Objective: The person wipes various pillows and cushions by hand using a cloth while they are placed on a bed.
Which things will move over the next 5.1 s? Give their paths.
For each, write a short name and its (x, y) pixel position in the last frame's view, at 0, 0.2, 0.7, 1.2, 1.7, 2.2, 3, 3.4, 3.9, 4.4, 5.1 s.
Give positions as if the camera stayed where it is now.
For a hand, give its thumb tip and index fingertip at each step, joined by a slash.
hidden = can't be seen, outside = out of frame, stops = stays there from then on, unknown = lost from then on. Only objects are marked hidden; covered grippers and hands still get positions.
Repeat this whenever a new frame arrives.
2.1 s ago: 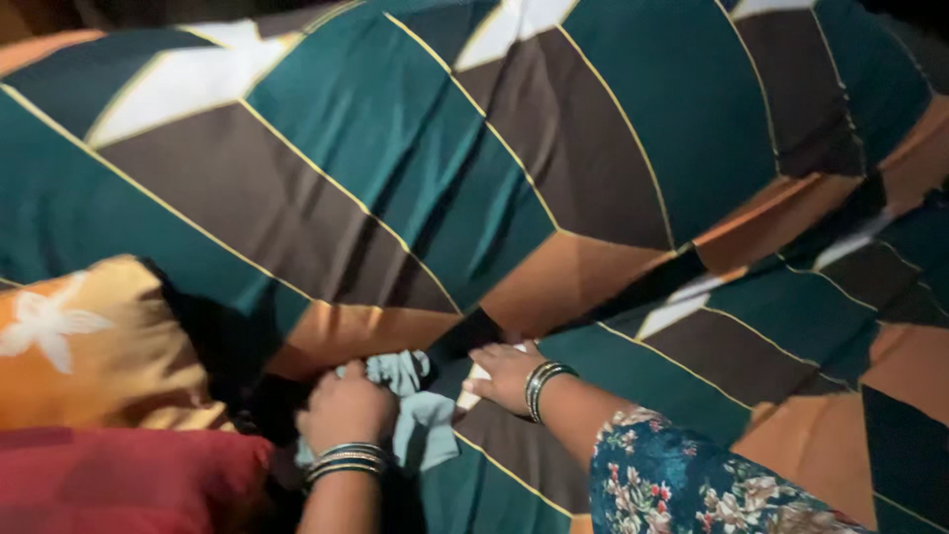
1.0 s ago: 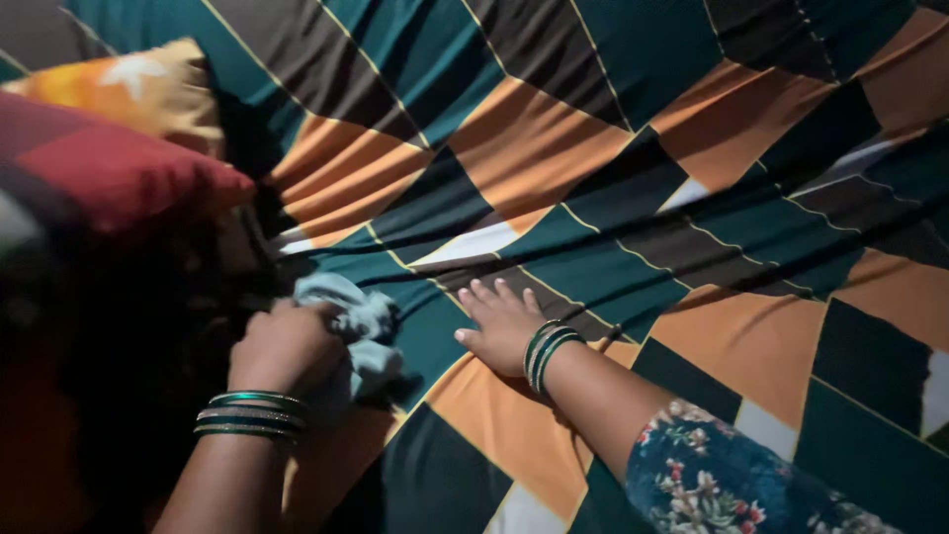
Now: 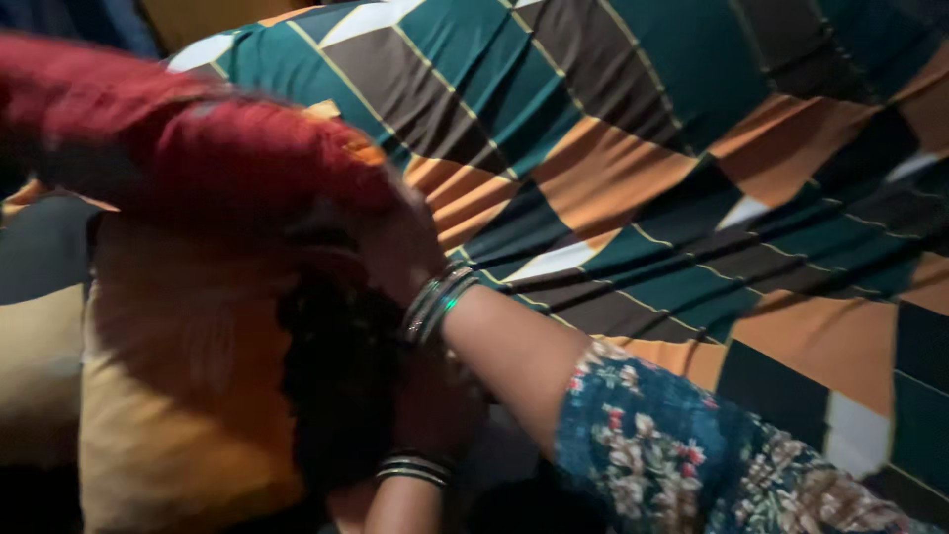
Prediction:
light blue-grey cloth: (478, 397) (488, 421) (268, 410) (508, 336) (421, 335) (541, 311) (587, 303) (572, 295) (460, 295) (472, 342) (424, 339)
red patterned cushion: (193, 148) (373, 127) (495, 355) (485, 358) (481, 362) (484, 361) (448, 351) (439, 363) (479, 364) (489, 335) (478, 360)
left hand: (477, 380)/(463, 342) (456, 382)/(450, 354) (399, 344)/(369, 314) (573, 352)/(574, 307) (402, 316)/(394, 284) (533, 311)/(536, 292) (648, 338)/(651, 304) (610, 303)/(609, 294) (441, 286)/(433, 269) (523, 368)/(512, 327) (404, 340)/(398, 311)
right hand: (327, 205)/(331, 165) (504, 186)/(502, 160) (638, 348)/(631, 339) (569, 363)/(568, 350) (553, 363)/(554, 312) (565, 376)/(563, 338) (598, 374)/(596, 349) (612, 376)/(622, 349) (605, 382)/(618, 330) (529, 400)/(531, 370) (523, 420)/(531, 356)

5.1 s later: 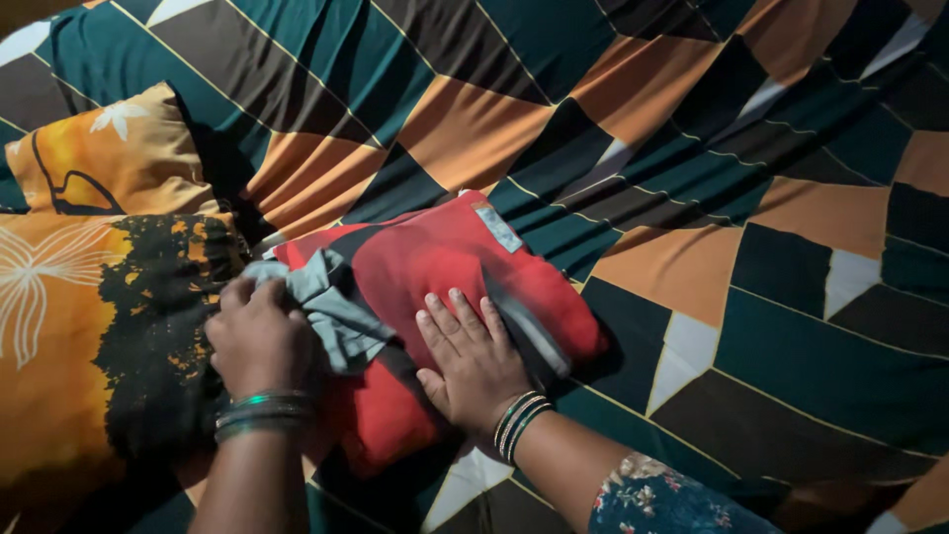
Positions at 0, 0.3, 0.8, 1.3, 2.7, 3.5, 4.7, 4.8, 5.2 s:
light blue-grey cloth: (319, 309) (363, 331) (305, 362) (488, 288) (306, 332) (393, 300) (366, 304) (345, 303) (333, 314)
red patterned cushion: (415, 319) (430, 297) (423, 305) (412, 313) (421, 369) (413, 403) (448, 391) (437, 382) (446, 397)
left hand: (295, 313)/(287, 284) (436, 368)/(403, 327) (316, 376)/(299, 361) (557, 324)/(557, 272) (294, 332)/(248, 269) (427, 308)/(432, 286) (359, 294)/(355, 290) (332, 295)/(335, 290) (347, 333)/(356, 296)
right hand: (422, 374)/(424, 311) (440, 384)/(428, 338) (455, 357)/(460, 294) (522, 368)/(523, 340) (440, 479)/(447, 462) (495, 357)/(496, 288) (501, 332)/(525, 252) (497, 318)/(515, 233) (493, 284)/(499, 283)

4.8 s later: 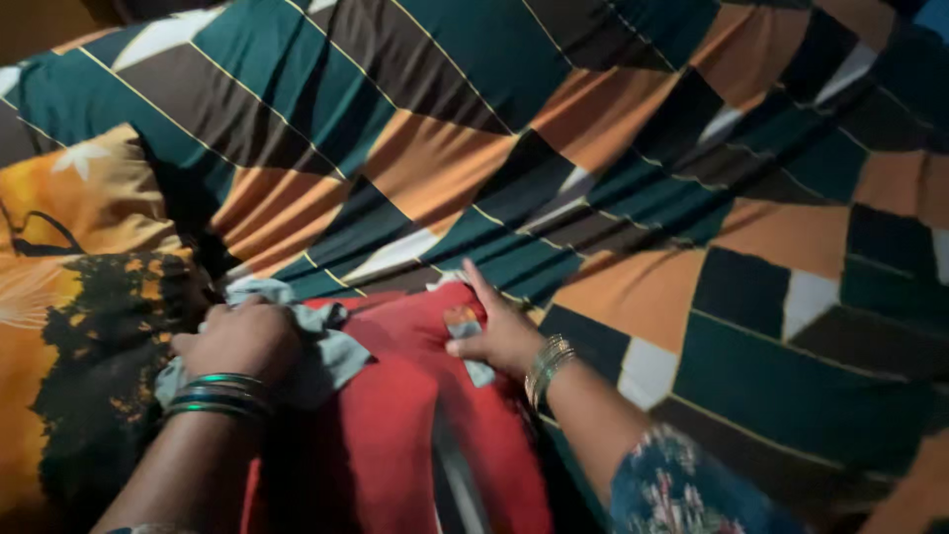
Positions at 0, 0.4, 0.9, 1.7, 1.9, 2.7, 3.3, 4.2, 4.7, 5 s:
light blue-grey cloth: (297, 344) (282, 356) (284, 351) (293, 329) (270, 326) (356, 318) (295, 300) (273, 378) (338, 388) (250, 422)
red patterned cushion: (393, 415) (404, 430) (385, 434) (375, 430) (373, 431) (378, 427) (390, 435) (378, 418) (372, 419) (362, 419)
left hand: (282, 337)/(287, 331) (297, 374)/(306, 336) (324, 346)/(275, 325) (290, 335)/(289, 310) (258, 334)/(260, 312) (355, 327)/(352, 312) (291, 295)/(304, 253) (272, 404)/(253, 346) (330, 416)/(346, 375) (256, 447)/(228, 406)
right hand: (449, 347)/(462, 264) (447, 314)/(454, 313) (366, 373)/(372, 324) (358, 400)/(356, 345) (358, 401)/(357, 347) (378, 397)/(391, 355) (473, 375)/(481, 322) (467, 392)/(468, 338) (438, 428)/(439, 374) (422, 437)/(425, 369)

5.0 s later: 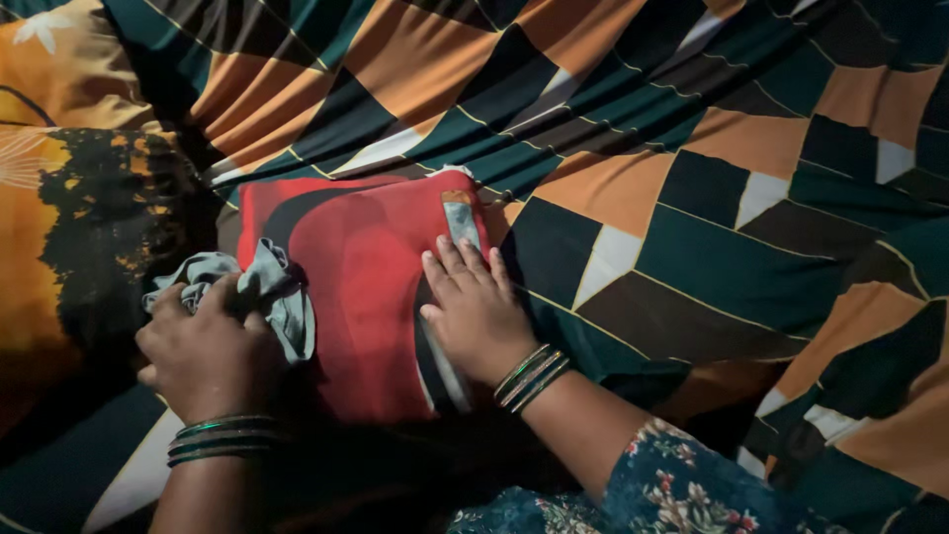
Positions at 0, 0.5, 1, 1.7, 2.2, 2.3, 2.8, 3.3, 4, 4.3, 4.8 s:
light blue-grey cloth: (252, 294) (273, 329) (143, 352) (261, 293) (340, 300) (281, 300) (373, 301) (209, 320) (357, 235) (262, 248) (380, 202)
red patterned cushion: (363, 297) (373, 297) (293, 239) (384, 288) (354, 277) (363, 277) (350, 271) (361, 265) (371, 290) (370, 288) (352, 306)
left hand: (259, 317)/(230, 277) (306, 372)/(297, 323) (132, 377)/(111, 351) (245, 308)/(206, 252) (340, 327)/(343, 284) (291, 336)/(266, 284) (357, 342)/(381, 286) (216, 340)/(185, 298) (363, 254)/(382, 223) (257, 255)/(250, 229) (406, 214)/(425, 201)
right hand: (421, 314)/(426, 253) (383, 406)/(348, 337) (338, 232)/(328, 187) (485, 245)/(507, 215) (406, 314)/(405, 250) (401, 311)/(406, 249) (402, 311)/(406, 249) (411, 296)/(414, 243) (414, 274)/(413, 220) (409, 267)/(422, 213) (452, 246)/(454, 199)

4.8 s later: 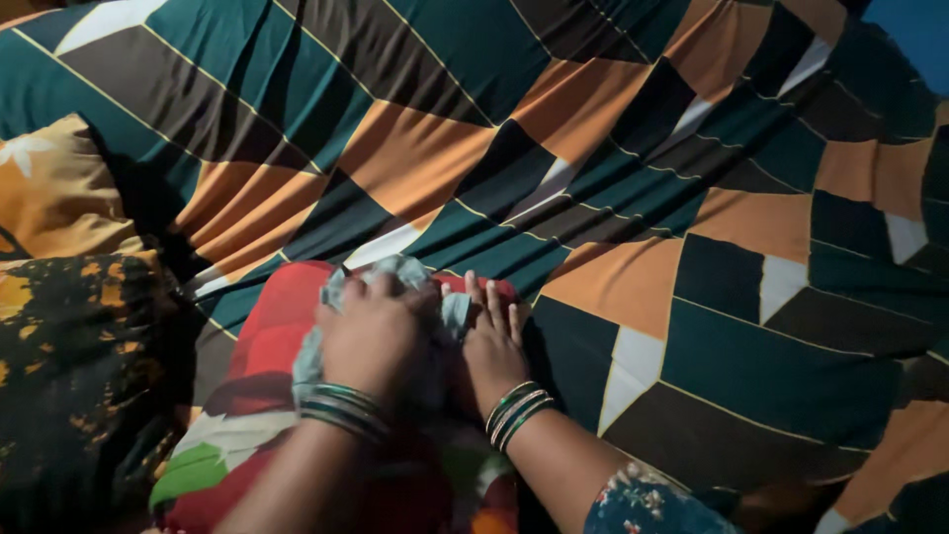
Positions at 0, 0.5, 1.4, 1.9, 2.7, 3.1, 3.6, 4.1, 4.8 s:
light blue-grey cloth: (383, 304) (295, 306) (342, 272) (297, 262) (449, 371) (402, 442) (196, 471) (259, 372) (267, 305)
red patterned cushion: (356, 415) (390, 383) (395, 369) (386, 379) (368, 373) (356, 393) (348, 434) (306, 422) (335, 353)
left hand: (410, 316)/(429, 299) (285, 314)/(277, 299) (349, 280)/(339, 263) (303, 274)/(278, 217) (468, 450)/(494, 389) (403, 519)/(420, 486) (197, 492)/(198, 425) (304, 378)/(304, 343) (288, 317)/(289, 300)
right hand: (458, 336)/(458, 288) (437, 342)/(456, 290) (443, 336)/(461, 287) (472, 338)/(481, 288) (500, 335)/(489, 289) (483, 310)/(485, 281) (314, 412)/(325, 339) (327, 420)/(332, 374) (374, 392)/(380, 335)

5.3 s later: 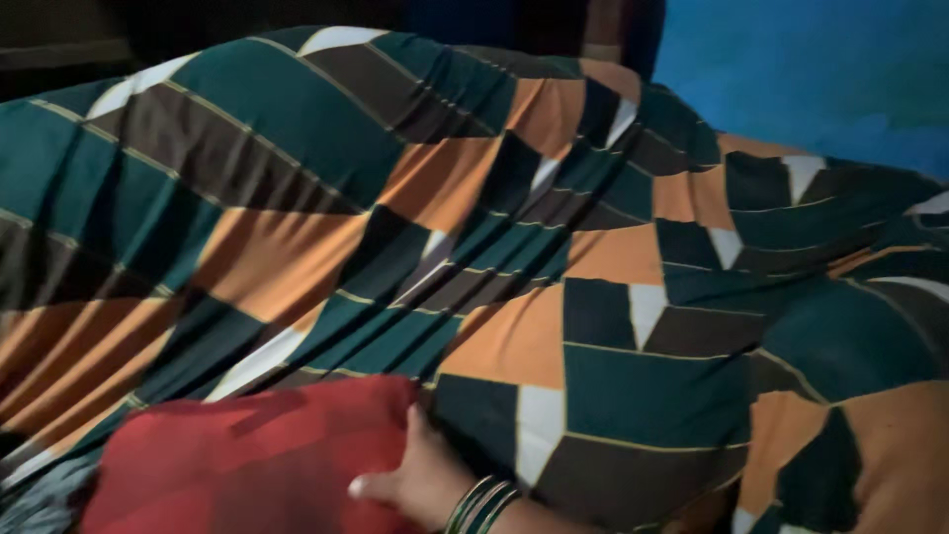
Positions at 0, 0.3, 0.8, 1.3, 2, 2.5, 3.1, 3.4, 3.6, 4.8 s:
red patterned cushion: (252, 467) (415, 334) (550, 145) (525, 149) (533, 157) (569, 156) stops
left hand: (312, 392)/(308, 358) (403, 318)/(391, 299) (509, 217)/(495, 193) (509, 203)/(470, 193) (537, 232)/(484, 221) (536, 323)/(510, 288) (297, 365)/(284, 373) (300, 336)/(291, 347) (296, 359)/(282, 355) outside
right hand: (353, 490)/(407, 400) (454, 351)/(453, 299) (600, 163)/(613, 109) (602, 206)/(605, 147) (575, 254)/(560, 201) (540, 368)/(497, 295) (418, 329)/(433, 295) (401, 296)/(414, 292) (381, 317)/(398, 295) outside

